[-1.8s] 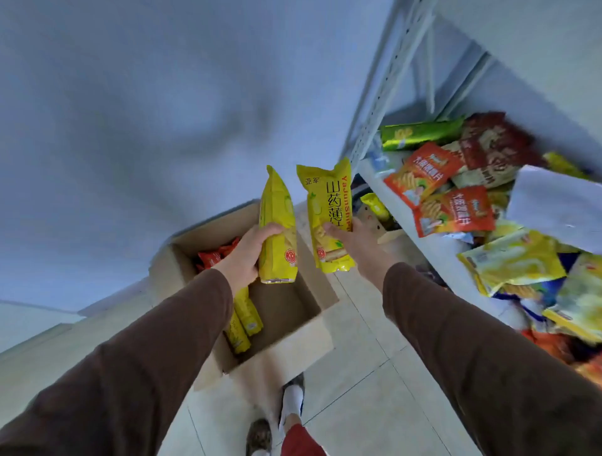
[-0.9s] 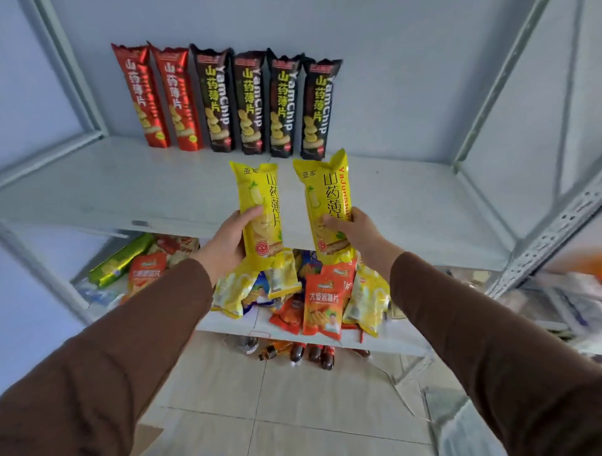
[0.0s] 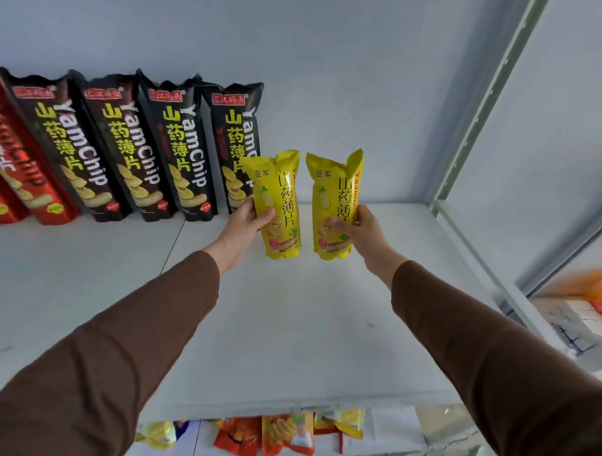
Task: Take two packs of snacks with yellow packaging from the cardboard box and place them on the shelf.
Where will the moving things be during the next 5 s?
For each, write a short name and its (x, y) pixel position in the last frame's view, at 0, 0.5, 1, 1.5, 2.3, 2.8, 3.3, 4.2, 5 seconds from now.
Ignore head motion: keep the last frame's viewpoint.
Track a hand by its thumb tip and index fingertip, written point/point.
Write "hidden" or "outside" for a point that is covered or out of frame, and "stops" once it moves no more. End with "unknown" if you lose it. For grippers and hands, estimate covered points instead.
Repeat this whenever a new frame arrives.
yellow yam chip pack: (277, 205) (288, 180) (289, 175) (282, 177) (282, 170) stops
yellow yam chip pack: (333, 205) (331, 180) (326, 176) (323, 177) (323, 169) stops
left hand: (275, 210)/(273, 198) (282, 186)/(281, 174) (302, 197)/(278, 178) (289, 198)/(278, 179) (236, 260)/(225, 240) outside unknown
right hand: (329, 219)/(340, 212) (327, 193)/(335, 188) (322, 191)/(330, 185) (320, 190)/(328, 185) (290, 250)/(296, 233) outside/(64, 420) outside outside outside

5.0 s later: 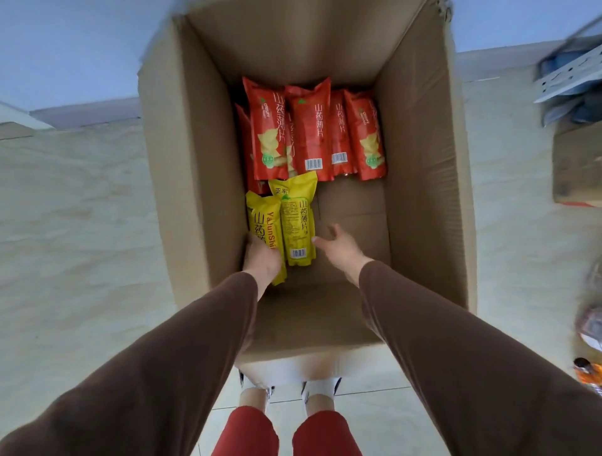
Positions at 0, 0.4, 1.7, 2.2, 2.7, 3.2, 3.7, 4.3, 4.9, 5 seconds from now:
left hand: (272, 249)/(268, 239) (279, 243)/(256, 231) unknown
right hand: (312, 236)/(332, 223) (318, 211)/(322, 214) unknown

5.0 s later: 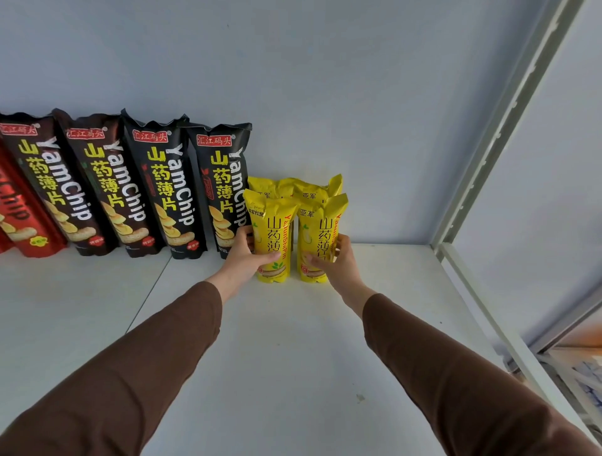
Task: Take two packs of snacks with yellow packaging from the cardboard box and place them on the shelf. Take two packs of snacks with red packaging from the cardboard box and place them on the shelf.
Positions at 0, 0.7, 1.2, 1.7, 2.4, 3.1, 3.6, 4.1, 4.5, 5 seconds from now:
left hand: (281, 255)/(260, 229) (195, 328)/(183, 292) outside unknown
right hand: (306, 254)/(329, 237) (263, 321)/(276, 292) outside unknown

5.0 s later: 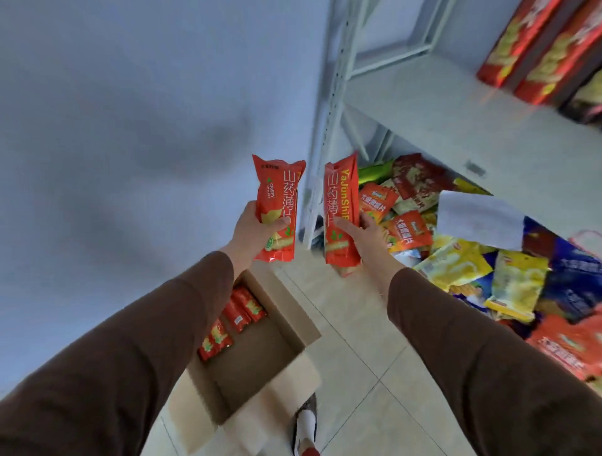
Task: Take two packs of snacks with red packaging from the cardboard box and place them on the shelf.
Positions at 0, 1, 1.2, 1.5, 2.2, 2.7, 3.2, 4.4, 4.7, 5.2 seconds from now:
red yam chip pack: (277, 209) outside outside outside outside outside outside outside outside outside
red yam chip pack: (341, 211) outside outside outside outside outside outside outside outside outside
left hand: (291, 217)/(273, 207) outside outside outside outside outside outside outside outside outside
right hand: (334, 219)/(343, 215) outside outside outside outside outside outside outside outside outside

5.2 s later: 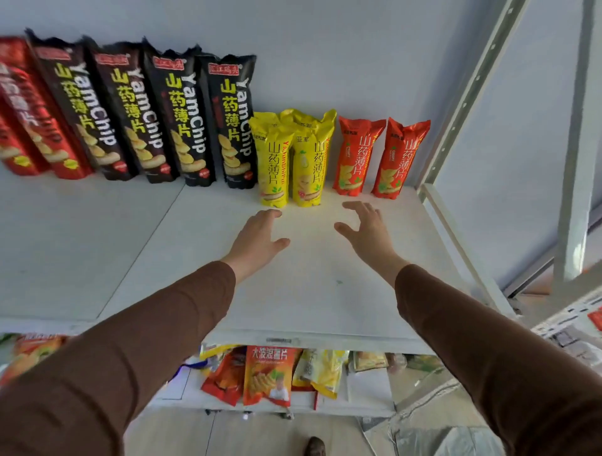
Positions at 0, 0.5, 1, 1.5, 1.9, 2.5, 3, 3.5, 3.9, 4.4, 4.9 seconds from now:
left hand: (288, 238)/(278, 213) (44, 371)/(28, 341) outside outside outside outside outside outside outside outside outside
right hand: (336, 224)/(344, 207) (125, 331)/(120, 297) outside outside outside outside outside outside outside outside outside

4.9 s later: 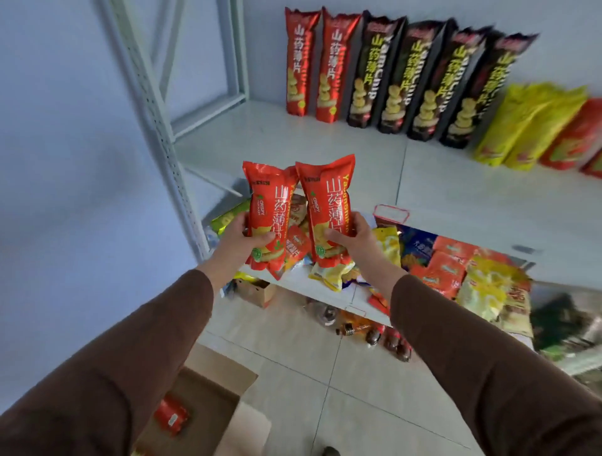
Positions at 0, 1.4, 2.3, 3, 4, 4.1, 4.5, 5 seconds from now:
red yam chip pack: (270, 216) (578, 154) (570, 149) (570, 148) (578, 145) (578, 145) (578, 145) hidden
red yam chip pack: (329, 212) outside outside outside outside outside outside hidden
left hand: (281, 234)/(262, 216) outside/(582, 147) (591, 156)/(576, 140) (583, 160)/(567, 144) (494, 186)/(482, 167) (473, 194)/(460, 176) (380, 247)/(364, 233) (201, 355)/(185, 340)
right hand: (324, 228)/(338, 217) outside outside outside (547, 192)/(550, 175) (523, 195)/(525, 177) (417, 235)/(409, 215) (246, 330)/(242, 303)

